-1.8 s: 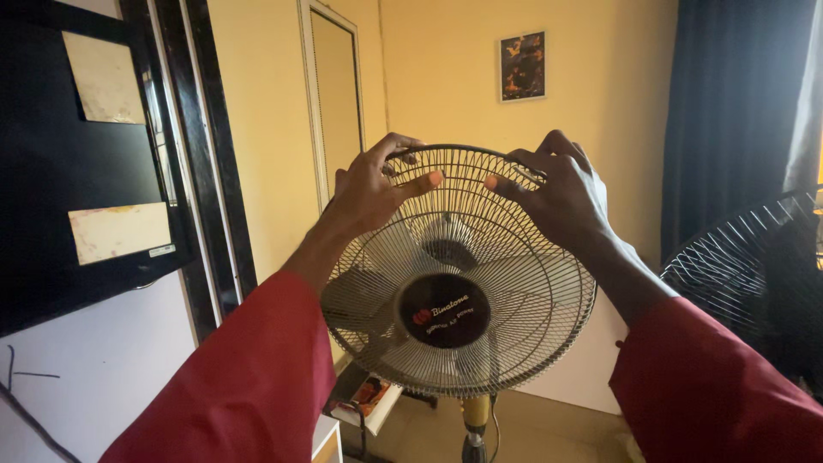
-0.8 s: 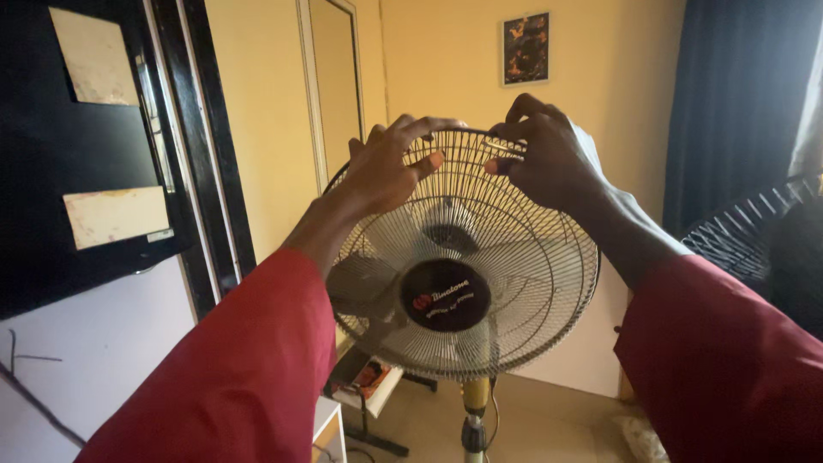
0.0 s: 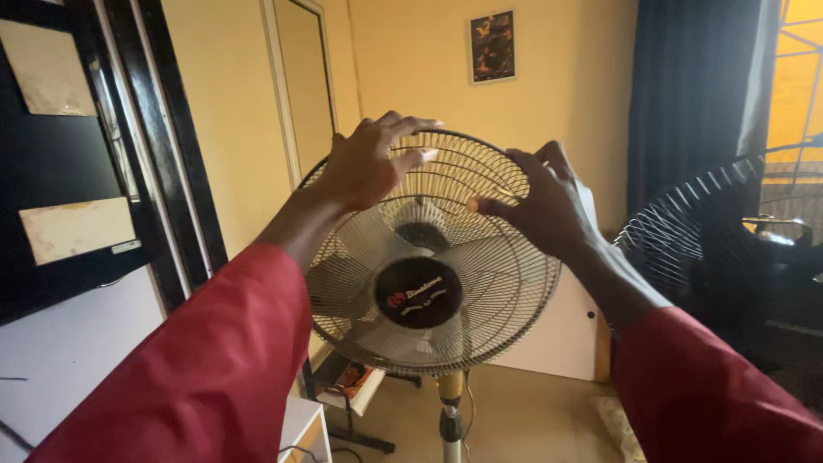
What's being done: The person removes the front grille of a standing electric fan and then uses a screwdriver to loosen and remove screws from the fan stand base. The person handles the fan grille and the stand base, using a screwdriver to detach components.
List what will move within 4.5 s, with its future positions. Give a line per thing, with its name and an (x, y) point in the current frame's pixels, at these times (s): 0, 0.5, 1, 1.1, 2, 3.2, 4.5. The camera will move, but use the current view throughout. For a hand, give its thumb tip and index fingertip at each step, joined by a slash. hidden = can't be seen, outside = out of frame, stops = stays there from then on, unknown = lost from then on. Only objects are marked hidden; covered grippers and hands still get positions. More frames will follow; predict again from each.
Binatone standing fan with wire grille: (427, 257) (418, 256) (427, 250) (425, 246) (402, 251) (397, 267) (397, 267)
black-handled screwdriver: hidden hidden (550, 238) (548, 241) hidden (454, 380) (454, 376)
left hand: (436, 153)/(439, 126) (431, 163)/(414, 120) (331, 251)/(295, 197) (330, 245)/(294, 204) (328, 333)/(346, 330) (405, 371)/(405, 360) (416, 378)/(408, 373)
right hand: (469, 209)/(510, 153) (493, 222)/(536, 201) (510, 246)/(554, 210) (510, 249)/(552, 221) (515, 273)/(529, 280) (453, 389)/(453, 377) (448, 384)/(456, 374)

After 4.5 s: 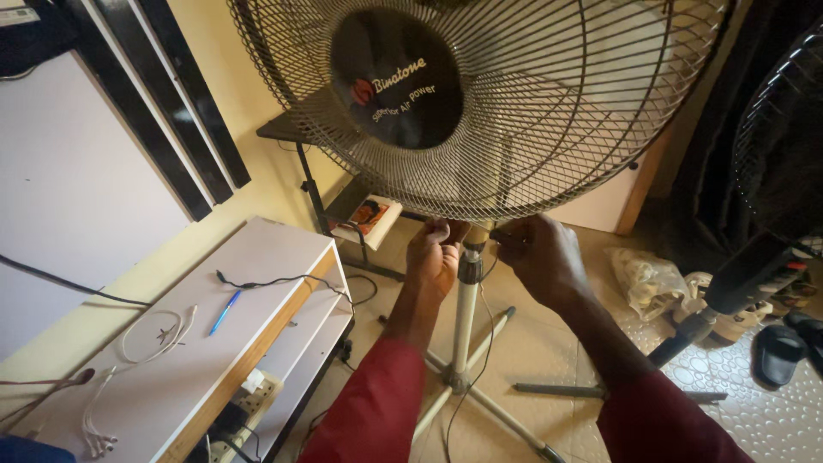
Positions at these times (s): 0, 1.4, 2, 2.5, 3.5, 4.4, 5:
right hand: (493, 245)/(504, 235) (499, 224)/(495, 242) (502, 225)/(493, 239) (507, 226)/(499, 240) (500, 242)/(501, 236) (497, 238)/(500, 246) (507, 223)/(490, 249)

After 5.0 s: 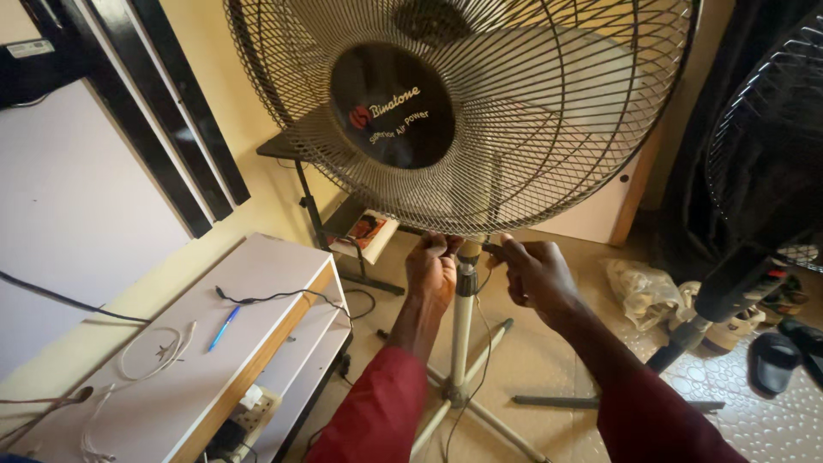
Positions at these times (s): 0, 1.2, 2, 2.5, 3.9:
right hand: (502, 235)/(486, 260) (494, 237)/(492, 251) (501, 256)/(494, 242) (505, 239)/(509, 253) (508, 239)/(502, 256)

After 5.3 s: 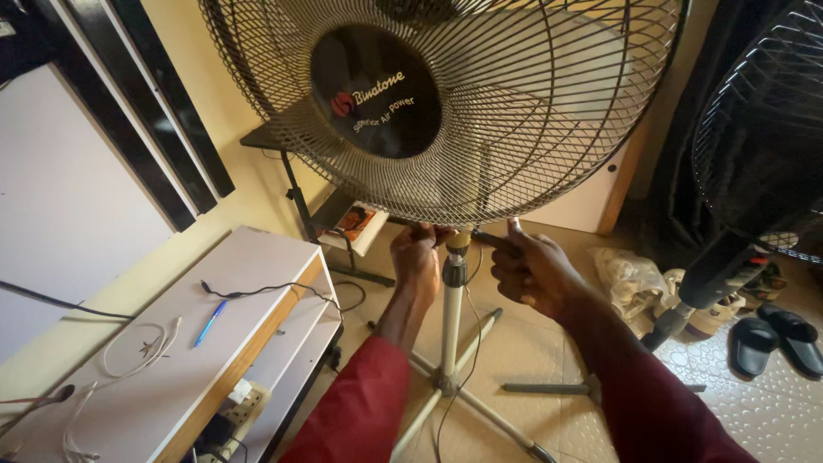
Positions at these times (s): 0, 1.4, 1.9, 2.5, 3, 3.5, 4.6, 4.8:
right hand: (512, 215)/(501, 248) (483, 247)/(483, 256) (487, 235)/(491, 232) (483, 243)/(487, 236) (487, 234)/(481, 259) (487, 245)/(489, 233) (486, 232)/(474, 249) (486, 231)/(470, 252)

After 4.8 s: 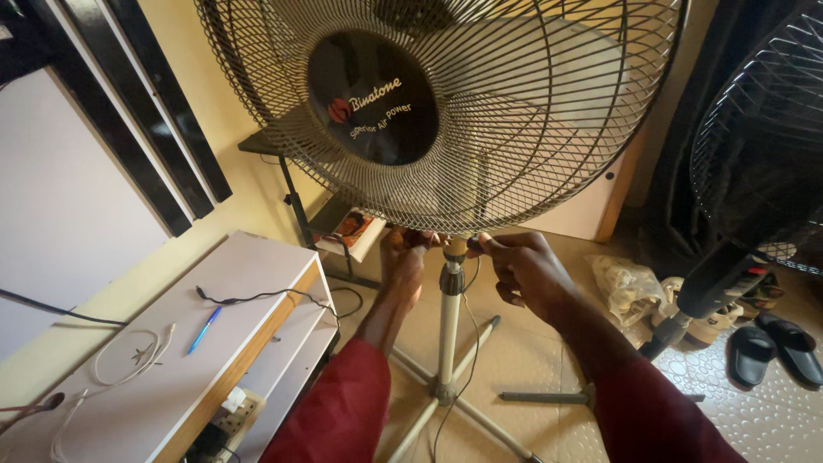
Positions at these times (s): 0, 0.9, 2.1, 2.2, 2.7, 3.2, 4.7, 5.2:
Binatone standing fan with wire grille: (422, 96) (422, 96) (466, 52) (476, 60) (488, 70) (496, 72) hidden hidden
black-handled screwdriver: (477, 244) (518, 255) outside outside (787, 37) (784, 40) hidden outside
left hand: (430, 232)/(431, 227) (431, 230)/(430, 227) (289, 89)/(243, 94) (293, 70)/(240, 71) (367, 101)/(255, 58) (352, 114)/(267, 65) unknown
right hand: (486, 237)/(470, 257) (530, 255)/(522, 271) (692, 92)/(768, 91) (670, 93)/(758, 78) (682, 71)/(738, 74) (701, 63)/(741, 82) unknown

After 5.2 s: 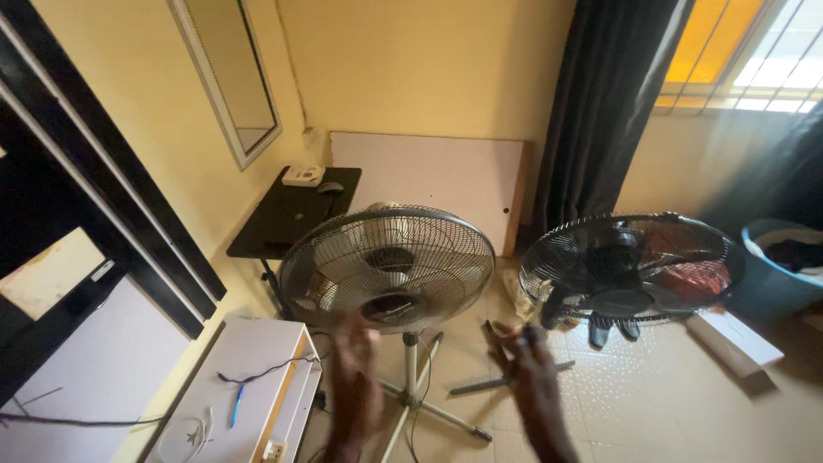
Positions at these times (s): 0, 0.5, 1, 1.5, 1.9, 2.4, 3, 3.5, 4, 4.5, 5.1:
Binatone standing fan with wire grille: (390, 280) (390, 280) (390, 280) (390, 280) (390, 280) (390, 280) (390, 280) (390, 280) (390, 280) (390, 280) (352, 390)
black-handled screwdriver: (529, 334) (512, 376) (576, 412) (625, 445) (629, 402) (546, 379) (474, 426) (411, 425) (397, 433) (409, 391) (422, 350)
fan power plug with cord: hidden hidden hidden hidden hidden outside outside outside outside (427, 442) (424, 393)
left hand: (369, 341)/(354, 320) (512, 401)/(499, 374) (566, 446)/(571, 429) (546, 414)/(556, 408) (526, 378)/(533, 374) (513, 398)/(512, 390) (450, 456)/(452, 449) outside/(390, 461) outside (415, 417)/(415, 416) (386, 424)/(361, 423)
right hand: (521, 337)/(510, 331) (500, 384)/(497, 369) (564, 414)/(546, 413) (617, 436)/(592, 442) (621, 390)/(605, 403) (539, 388)/(546, 406) (468, 433)/(474, 447) (408, 435)/(410, 438) (396, 442)/(398, 440) (423, 416)/(424, 410) (424, 359)/(425, 357)

